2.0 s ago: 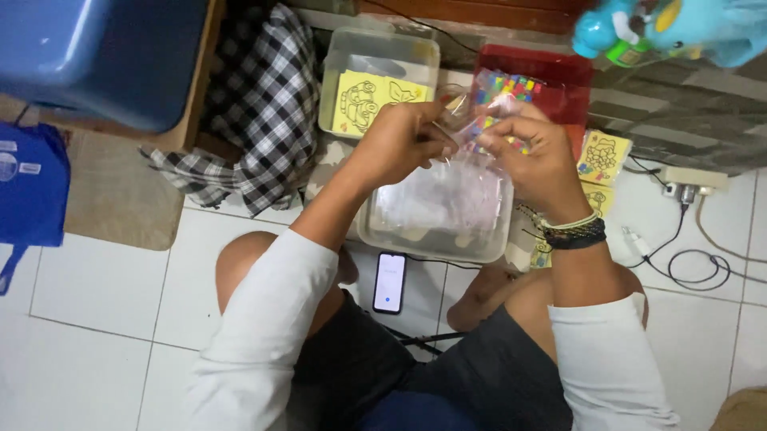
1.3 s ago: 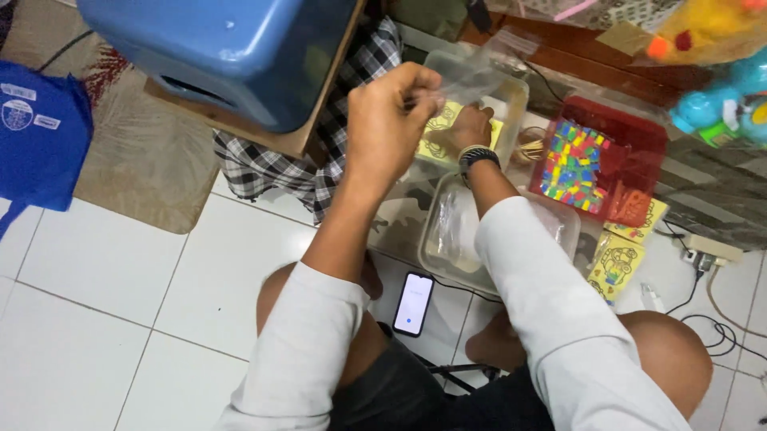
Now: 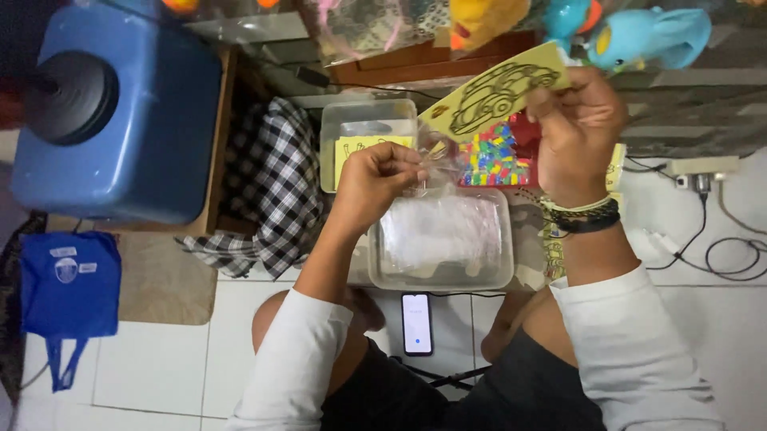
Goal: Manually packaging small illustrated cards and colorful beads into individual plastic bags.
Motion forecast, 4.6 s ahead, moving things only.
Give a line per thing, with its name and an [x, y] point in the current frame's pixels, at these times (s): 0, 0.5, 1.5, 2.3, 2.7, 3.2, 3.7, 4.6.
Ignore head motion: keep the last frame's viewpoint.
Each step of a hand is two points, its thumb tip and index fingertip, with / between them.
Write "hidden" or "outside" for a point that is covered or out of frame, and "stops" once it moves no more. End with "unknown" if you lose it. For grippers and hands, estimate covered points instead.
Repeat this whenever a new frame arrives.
clear plastic bag: [436, 158] [438, 160] [452, 145] [438, 177] [418, 134] [396, 124] [391, 120] [451, 150]
yellow card with car drawing: [497, 93] [485, 99] [455, 136] [430, 191] [408, 150] [389, 142] [386, 137] [440, 163]
left hand: [419, 175]/[417, 164] [426, 175]/[433, 153] [426, 170]/[433, 162] [430, 173]/[432, 146] [399, 165]/[399, 147] [383, 152]/[381, 140] [385, 146]/[380, 137] [426, 175]/[422, 168]
right hand: [533, 96]/[549, 83] [516, 101]/[531, 56] [489, 117]/[488, 96] [449, 160]/[450, 148] [490, 108]/[491, 109] [494, 174]/[492, 162] [504, 139]/[498, 135] [491, 127]/[489, 114]

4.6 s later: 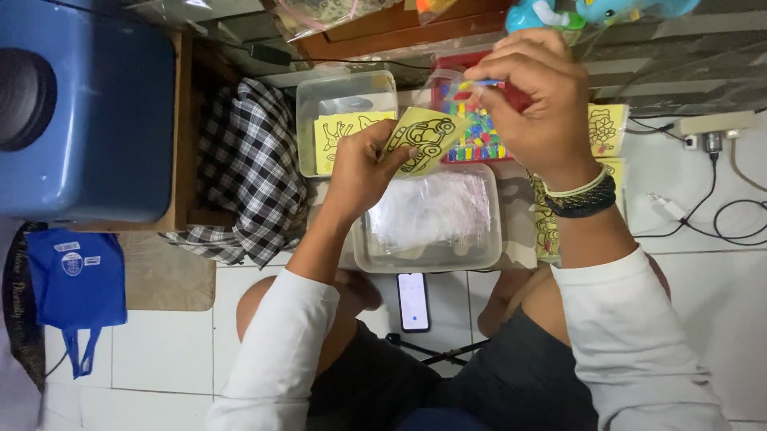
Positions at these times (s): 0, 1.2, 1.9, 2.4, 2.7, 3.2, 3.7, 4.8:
yellow card with car drawing: [424, 140] [425, 153] [430, 155] [428, 149] [429, 151] [426, 155] [423, 152] [427, 147]
small strip of colorful beads: [482, 86] [462, 118] [433, 136] [429, 135] [427, 138] [418, 142] [411, 138] [429, 160]
left hand: [410, 153]/[406, 146] [414, 165]/[413, 149] [425, 163]/[424, 147] [424, 157]/[423, 140] [425, 158]/[424, 142] [424, 159]/[421, 137] [422, 157]/[419, 137] [426, 139]/[424, 113]
right hand: [475, 97]/[470, 83] [468, 122]/[461, 110] [448, 123]/[448, 112] [446, 125]/[438, 113] [450, 121]/[439, 107] [441, 124]/[433, 109] [444, 130]/[438, 113] [438, 119]/[438, 121]

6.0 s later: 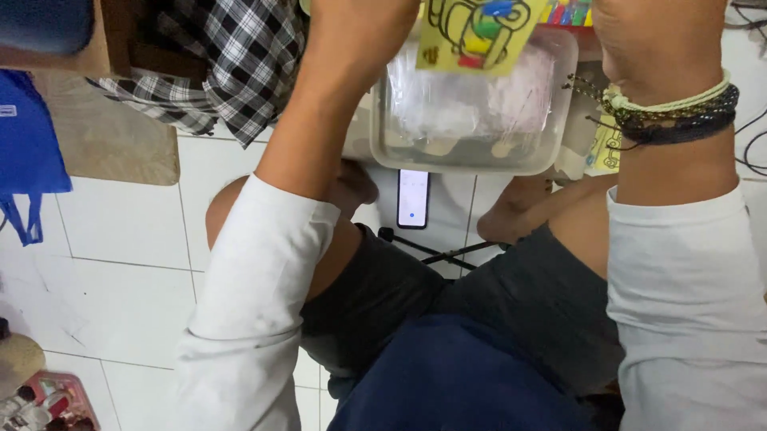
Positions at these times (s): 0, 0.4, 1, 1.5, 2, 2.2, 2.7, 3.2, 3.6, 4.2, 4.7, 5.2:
clear plastic bag: hidden [512, 17] [555, 22] outside outside outside outside outside [704, 2] [755, 42] [698, 7] [686, 14]
yellow card with car drawing: hidden [512, 20] [548, 38] [552, 24] outside [558, 9] outside outside [704, 2] [755, 42] [698, 7] [686, 14]
small strip of colorful beads: hidden [509, 50] [542, 76] [547, 58] [551, 29] [554, 42] [554, 4] [608, 24] [699, 41] [743, 64] [698, 21] [686, 29]

